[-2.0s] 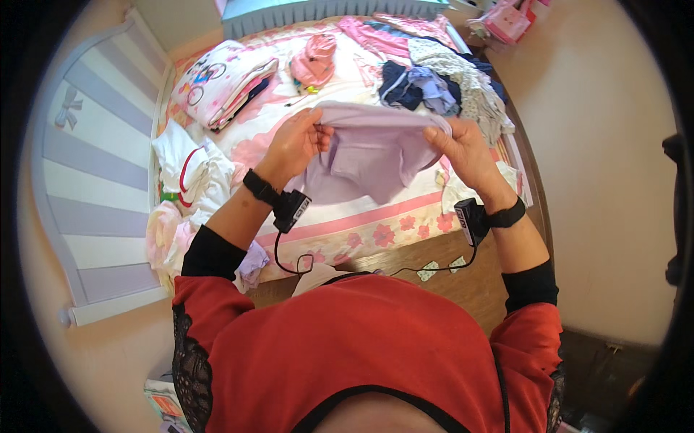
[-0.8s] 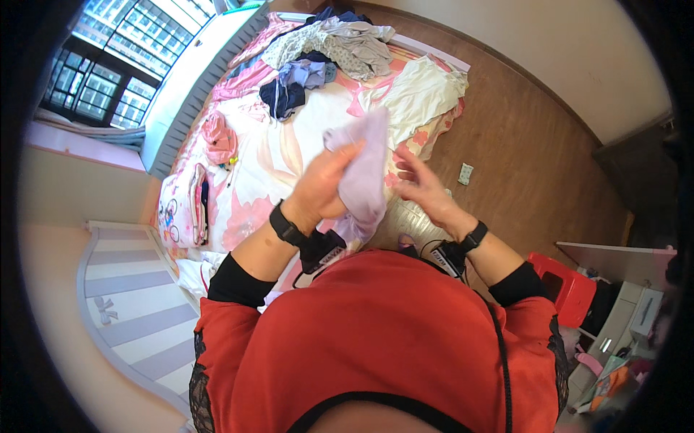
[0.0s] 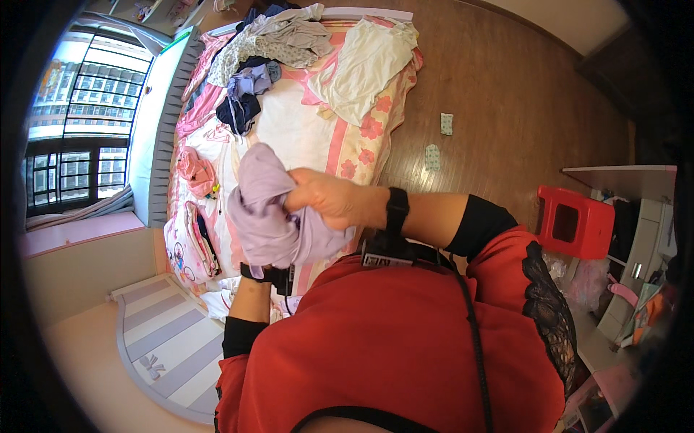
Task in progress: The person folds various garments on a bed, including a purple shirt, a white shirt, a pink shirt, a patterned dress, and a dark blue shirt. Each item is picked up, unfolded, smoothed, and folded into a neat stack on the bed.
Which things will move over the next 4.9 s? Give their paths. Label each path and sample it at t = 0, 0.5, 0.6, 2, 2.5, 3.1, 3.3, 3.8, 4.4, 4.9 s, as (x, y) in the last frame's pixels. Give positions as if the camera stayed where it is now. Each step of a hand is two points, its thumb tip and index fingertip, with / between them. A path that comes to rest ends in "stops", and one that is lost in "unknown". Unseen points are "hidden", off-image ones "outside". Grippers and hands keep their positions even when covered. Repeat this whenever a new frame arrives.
lilac printed T-shirt: (276, 211) (259, 208) (271, 201) (293, 55) (333, 144) (318, 146) (315, 168) (332, 167) (289, 166) (257, 189)
left hand: (274, 204)/(254, 181) (254, 207)/(240, 178) (232, 209)/(237, 178) (224, 179)/(228, 169) (246, 145)/(242, 133) (269, 149)/(284, 136) (284, 180)/(305, 164) (304, 191)/(322, 179) (265, 229)/(275, 203) (281, 264)/(285, 257)
right hand: (284, 212)/(259, 198) (303, 203)/(277, 189) (298, 193)/(282, 173) (394, 114)/(385, 115) (366, 97)/(366, 84) (247, 127)/(254, 110) (253, 116)/(256, 105) (325, 198)/(314, 197) (257, 166)/(252, 159) (140, 123)/(143, 119)

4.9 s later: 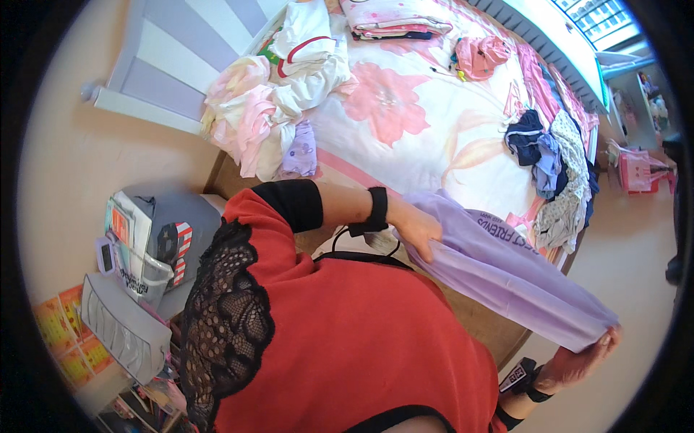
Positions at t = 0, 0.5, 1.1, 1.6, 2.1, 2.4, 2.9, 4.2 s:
lilac printed T-shirt: (504, 271) (465, 171) (296, 94) (308, 96) stops
cream shirt with pink collar: (522, 276) (522, 276) (522, 276) (522, 276) (522, 276) (526, 278) (531, 281) (538, 203)
left hand: (425, 262)/(422, 251) (391, 71)/(404, 68) (196, 79)/(203, 65) (300, 98)/(306, 88) (456, 230)/(460, 222) (474, 233)/(474, 225) (477, 240)/(478, 234) (541, 233)/(540, 229)
right hand: (606, 342)/(611, 326) (594, 256)/(593, 244) (429, 192)/(423, 185) (505, 282)/(503, 278) (510, 250)/(510, 247) (508, 246)/(509, 242) (517, 253)/(517, 252) (530, 249)/(538, 241)

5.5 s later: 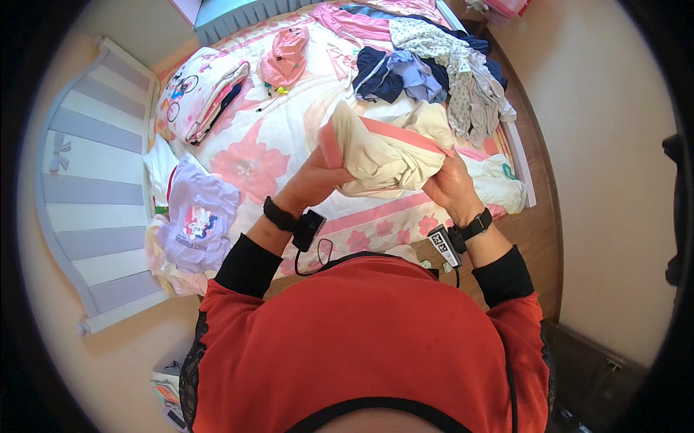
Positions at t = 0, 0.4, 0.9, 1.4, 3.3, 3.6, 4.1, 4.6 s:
cream shirt with pink collar: (390, 152) (390, 144) (375, 150) (365, 145) (383, 211) (365, 107) (370, 178) (354, 144)
left hand: (353, 175)/(361, 136) (364, 156)/(351, 121) (349, 147)/(349, 122) (318, 140)/(355, 121) (329, 194)/(330, 199) (318, 201)/(315, 202) (351, 145)/(357, 115) (334, 144)/(350, 107)
right hand: (429, 147)/(416, 126) (419, 153)/(402, 123) (429, 140)/(409, 119) (404, 150)/(386, 119) (435, 197)/(432, 192) (406, 206)/(396, 195) (361, 131)/(358, 118) (340, 115)/(335, 107)

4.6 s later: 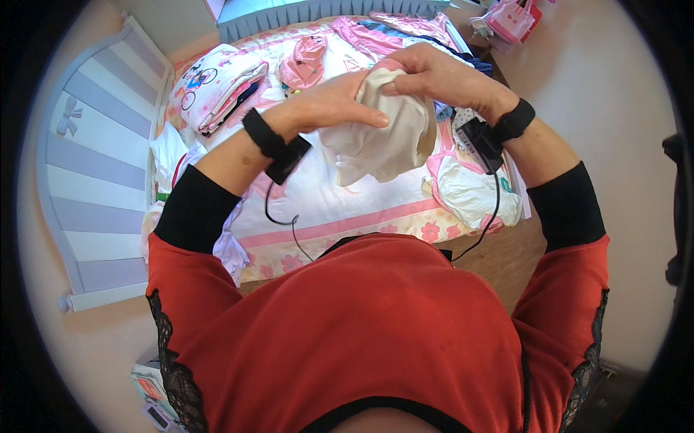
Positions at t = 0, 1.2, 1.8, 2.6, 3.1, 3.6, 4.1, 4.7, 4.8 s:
cream shirt with pink collar: (385, 132) (397, 148) (395, 166) (427, 134) (425, 151) (411, 135) (437, 136) (450, 107) (441, 116)
left hand: (387, 115)/(397, 92) (401, 152)/(408, 141) (408, 190)/(406, 173) (320, 205)/(326, 197) (418, 159)/(408, 159) (438, 122)/(430, 89) (461, 172)/(452, 129) (381, 111)/(380, 94) (380, 102)/(381, 95)
right hand: (392, 94)/(384, 89) (390, 147)/(375, 140) (376, 141)/(354, 136) (537, 37)/(528, 29) (525, 62)/(522, 58) (450, 136)/(440, 135) (429, 116)/(397, 119) (534, 56)/(526, 42) (517, 51)/(507, 41)

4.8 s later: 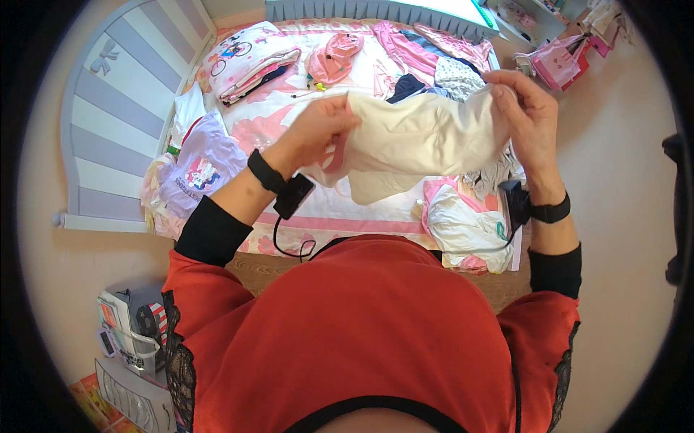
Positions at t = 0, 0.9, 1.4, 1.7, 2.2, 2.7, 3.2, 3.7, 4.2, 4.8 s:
cream shirt with pink collar: (407, 141) (438, 83) (401, 144) (417, 160) (401, 166) (400, 134) (408, 71) (351, 192) (202, 133) (183, 178)
left hand: (352, 115)/(359, 108) (360, 16)/(367, 2) (433, 70)/(441, 43) (370, 160)/(371, 157) (309, 134)/(307, 133) (322, 86)/(329, 67) (296, 115)/(305, 117) (284, 139)/(288, 136) (136, 152)/(150, 140) (217, 150)/(218, 139)
right hand: (510, 84)/(502, 71) (585, 45)/(579, 36) (440, 76)/(435, 70) (425, 85)/(420, 85) (472, 150)/(482, 141) (512, 116)/(507, 115) (473, 173)/(470, 172) (392, 207)/(384, 211) (400, 236)/(398, 237) (454, 268)/(450, 268)

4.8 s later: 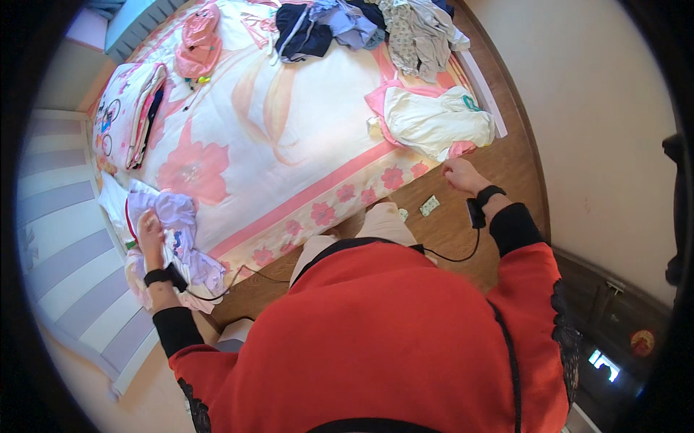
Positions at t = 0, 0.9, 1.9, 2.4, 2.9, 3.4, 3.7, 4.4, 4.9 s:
white Cookie Monster T-shirt: (436, 119) (428, 126) (412, 127) (396, 152) (400, 141) (394, 144) (401, 165) (268, 33) (270, 214)
left hand: (156, 224)/(149, 213) (368, 161)/(368, 160) (350, 176)/(350, 170) (335, 171)/(330, 161) (360, 161)/(355, 152) (358, 195)/(358, 189) (346, 226)/(347, 223) (159, 196)/(154, 178) (184, 241)/(184, 237)
right hand: (448, 173)/(444, 175) (455, 109)/(460, 113) (380, 182)/(377, 178) (440, 138)/(441, 128) (447, 146)/(448, 143) (442, 143)/(443, 138) (460, 192)/(463, 191) (525, 64)/(525, 51) (358, 134)/(365, 129)

